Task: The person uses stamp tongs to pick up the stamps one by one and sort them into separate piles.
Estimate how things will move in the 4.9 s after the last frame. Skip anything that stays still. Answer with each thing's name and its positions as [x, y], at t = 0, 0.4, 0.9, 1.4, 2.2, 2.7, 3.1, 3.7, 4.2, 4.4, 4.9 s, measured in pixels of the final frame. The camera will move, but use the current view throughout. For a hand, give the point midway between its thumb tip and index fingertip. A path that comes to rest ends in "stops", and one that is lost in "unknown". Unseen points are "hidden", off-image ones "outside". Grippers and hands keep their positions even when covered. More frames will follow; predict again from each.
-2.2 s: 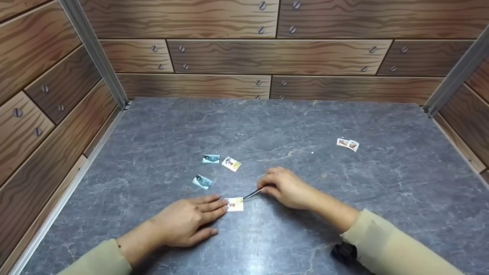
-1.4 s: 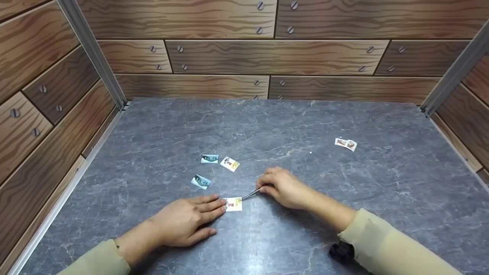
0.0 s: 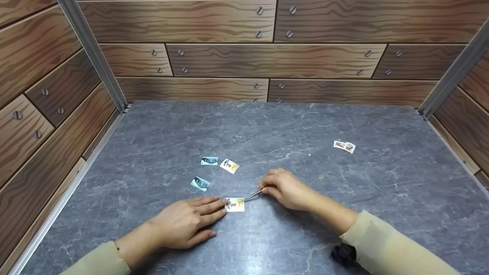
metal stamp tongs: [257, 193] [264, 188] [280, 179] [291, 171] [309, 151] [314, 138] [320, 132] [324, 132] [324, 133] [324, 134] [320, 137]
yellow and white stamp: [235, 205] [242, 198] [255, 188] [266, 177] [284, 152] [289, 138] [296, 131] [300, 130] [301, 131] [302, 132] [299, 138]
left hand: [230, 223] [229, 220] [231, 202] [234, 188] unknown
right hand: [268, 193] [276, 188] [290, 181] [301, 174] [319, 154] [324, 141] [330, 136] [333, 135] [332, 137] [333, 139] [329, 140]

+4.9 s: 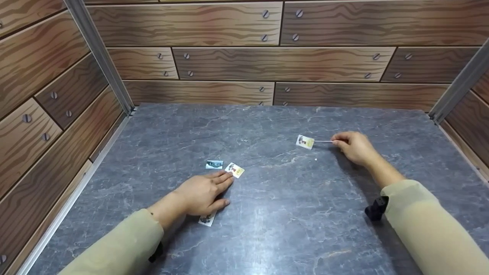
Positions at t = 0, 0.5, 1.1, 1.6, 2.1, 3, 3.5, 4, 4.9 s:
metal stamp tongs: [327, 141] [331, 139] [309, 140] [276, 157] [263, 162] [257, 164] stops
right hand: [336, 144] [339, 143] [318, 144] [288, 160] [275, 165] [268, 167] stops

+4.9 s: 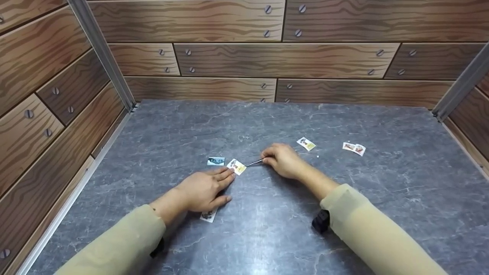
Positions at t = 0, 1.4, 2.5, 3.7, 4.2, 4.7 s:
metal stamp tongs: [258, 162] [265, 156] [295, 147] [329, 140] [333, 141] [334, 142]
yellow and white stamp: [237, 167] [244, 159] [273, 145] [306, 136] [311, 137] [312, 139]
left hand: [241, 188] [241, 188] [220, 177] [218, 179] unknown
right hand: [269, 164] [278, 158] [307, 149] [339, 144] [343, 144] [344, 146]

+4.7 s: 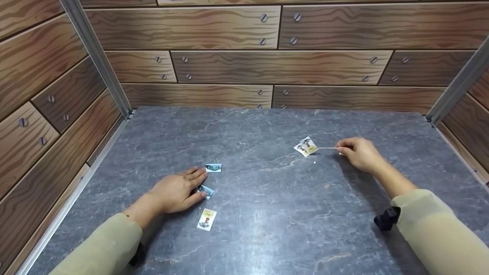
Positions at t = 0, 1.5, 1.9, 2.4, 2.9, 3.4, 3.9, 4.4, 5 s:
metal stamp tongs: [331, 148] [344, 141] [329, 136] [278, 145] [247, 160] [238, 164] stops
right hand: [341, 152] [352, 145] [338, 140] [289, 149] [259, 162] [251, 167] stops

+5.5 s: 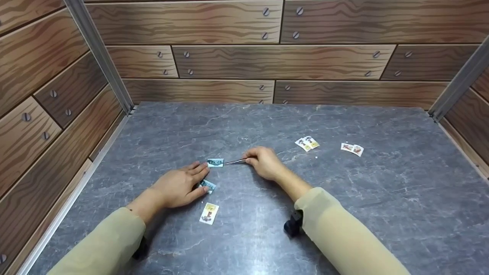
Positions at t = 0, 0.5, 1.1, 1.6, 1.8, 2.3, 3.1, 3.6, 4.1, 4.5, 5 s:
metal stamp tongs: [238, 161] [238, 161] [237, 161] [237, 162] [237, 162] [238, 160] [257, 153] [282, 151] [317, 157] [336, 160] [345, 162]
blue stamp: [215, 163] [215, 163] [215, 163] [215, 163] [215, 162] [215, 159] [232, 151] [256, 150] [291, 154] [310, 155] [319, 156]
right hand: [252, 164] [251, 164] [250, 164] [250, 165] [251, 165] [252, 163] [270, 156] [295, 155] [329, 160] [347, 164] [357, 166]

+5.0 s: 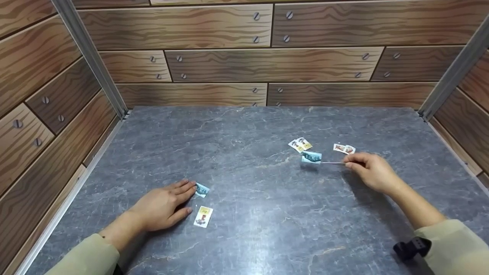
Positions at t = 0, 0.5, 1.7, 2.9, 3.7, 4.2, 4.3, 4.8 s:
metal stamp tongs: [337, 163] [341, 165] [354, 173] [359, 171] [311, 160] [269, 163] [262, 165] [235, 176]
blue stamp: [311, 157] [315, 160] [328, 167] stops
right hand: [349, 166] [351, 168] [363, 175] [368, 173] [322, 164] [282, 165] [275, 167] [249, 178]

